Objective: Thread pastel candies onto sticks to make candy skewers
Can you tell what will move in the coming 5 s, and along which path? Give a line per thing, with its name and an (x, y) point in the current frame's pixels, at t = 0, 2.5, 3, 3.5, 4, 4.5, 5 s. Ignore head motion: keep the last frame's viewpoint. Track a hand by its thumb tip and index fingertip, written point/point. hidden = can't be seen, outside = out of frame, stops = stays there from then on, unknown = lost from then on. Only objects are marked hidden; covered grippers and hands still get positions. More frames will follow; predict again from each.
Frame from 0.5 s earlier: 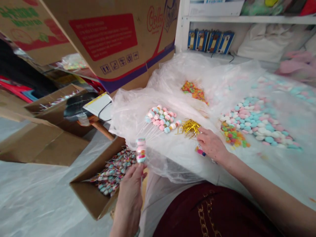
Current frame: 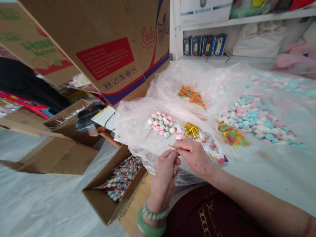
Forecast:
wrapped candy skewer: (179, 134) hidden (144, 190) (124, 173) hidden hidden hidden
gold twist tie: (173, 147) hidden (157, 184) hidden hidden hidden hidden
left hand: (179, 150)/(178, 158) (143, 160)/(149, 156) (143, 195)/(146, 191) (127, 174)/(124, 171) (195, 166)/(199, 167) (198, 151)/(198, 149) (203, 148)/(196, 152)

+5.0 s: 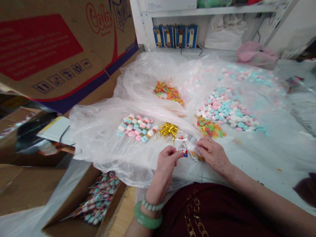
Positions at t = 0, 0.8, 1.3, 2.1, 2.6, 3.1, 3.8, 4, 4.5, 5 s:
printed clear candy bag: (183, 146) (155, 168) (102, 176) (112, 161) (106, 152) (113, 153) (119, 156) (120, 159) (124, 154) (124, 152)
pastel candy skewer: (150, 134) (150, 134) (150, 134) (157, 137) (157, 137) (148, 150) (151, 151) (149, 155) (146, 156) (149, 155)
left hand: (183, 150)/(176, 156) (157, 158)/(159, 157) (114, 165)/(116, 165) (120, 154)/(119, 156) (116, 146)/(114, 148) (117, 149)/(116, 150) (122, 151)/(120, 151) (122, 150)/(122, 151) (128, 148)/(131, 150) (132, 149)/(133, 149)
right hand: (198, 147)/(196, 149) (162, 163)/(168, 166) (130, 152)/(136, 156) (166, 150)/(167, 149) (177, 153)/(176, 155) (173, 162)/(174, 167) (172, 157)/(174, 162) (170, 163)/(172, 166) (164, 169)/(167, 175) (165, 169)/(168, 174)

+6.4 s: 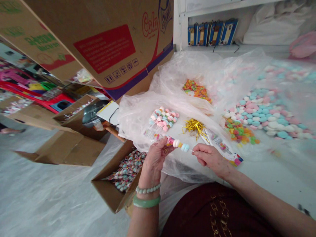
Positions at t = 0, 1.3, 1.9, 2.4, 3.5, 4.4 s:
printed clear candy bag: (162, 139) (167, 134) (167, 137) (169, 138) (169, 139) (172, 139)
pastel candy skewer: (177, 144) (178, 142) (177, 144) (175, 142) (172, 141) (172, 139)
left hand: (167, 137)/(168, 139) (173, 134)/(178, 134) (167, 132)/(171, 132) (173, 135)/(175, 134) (170, 134)/(178, 138) (173, 134)/(178, 136)
right hand: (194, 153)/(196, 159) (191, 154)/(191, 158) (190, 155)/(191, 158) (188, 154)/(191, 156) (186, 156)/(188, 163) (187, 150)/(187, 155)

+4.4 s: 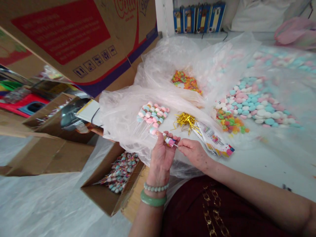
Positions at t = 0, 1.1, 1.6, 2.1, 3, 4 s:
printed clear candy bag: (162, 136) (170, 133) (163, 133) (160, 136) hidden (160, 125)
pastel candy skewer: (162, 136) (166, 132) (162, 132) (160, 136) hidden (160, 125)
left hand: (163, 131)/(168, 133) (186, 142)/(184, 147) (176, 135)/(179, 138) (176, 137)/(179, 135) unknown
right hand: (179, 147)/(179, 152) (188, 141)/(184, 135) (183, 148)/(175, 146) (177, 144)/(175, 147) (187, 120)/(185, 122) (186, 114)/(189, 110)

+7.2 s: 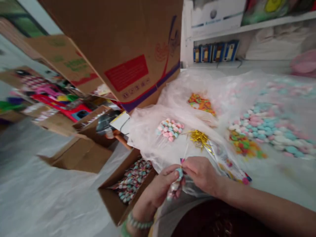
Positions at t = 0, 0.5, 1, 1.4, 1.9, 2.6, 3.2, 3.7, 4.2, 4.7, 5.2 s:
printed clear candy bag: hidden hidden (235, 165) (241, 158) (243, 143) (152, 156) (155, 156) (169, 140) (182, 125) (180, 134) (184, 147)
pastel candy skewer: hidden hidden hidden hidden hidden (173, 132) (178, 132) (198, 137) (210, 128) (209, 133) (196, 145)
right hand: (185, 171)/(186, 176) (206, 165)/(205, 171) (241, 162)/(238, 160) (249, 154)/(247, 157) (246, 143)/(246, 146) (164, 142)/(164, 142) (184, 148)/(186, 156) (211, 149)/(207, 149) (222, 143)/(219, 144) (223, 148)/(219, 148) (214, 157)/(210, 159)

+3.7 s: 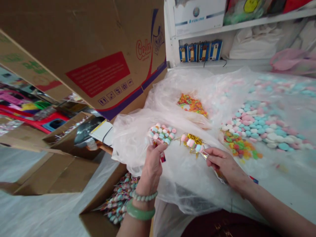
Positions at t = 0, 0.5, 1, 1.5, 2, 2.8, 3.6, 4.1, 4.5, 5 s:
printed clear candy bag: (159, 151) (173, 130) (172, 142) (177, 159) (176, 160) (182, 161) (185, 164) (177, 164) (179, 158) (178, 160)
pastel candy skewer: (192, 144) (204, 132) (203, 138) (191, 155) (191, 154) (191, 157) (194, 157) (198, 152) (176, 163) (189, 142)
left hand: (167, 145)/(162, 147) (173, 131)/(175, 134) (176, 131)/(176, 131) (182, 143)/(181, 141) (181, 145)/(177, 143) (190, 148)/(186, 145) (190, 150)/(190, 151) (173, 147)/(175, 146) (179, 151)/(180, 154) (184, 157)/(184, 159)
right hand: (207, 157)/(202, 157) (218, 148)/(215, 149) (219, 154)/(215, 154) (211, 165)/(207, 168) (211, 165)/(206, 168) (204, 166)/(203, 171) (210, 161)/(209, 166) (212, 163)/(215, 168) (187, 173)/(186, 172) (190, 160)/(195, 161)

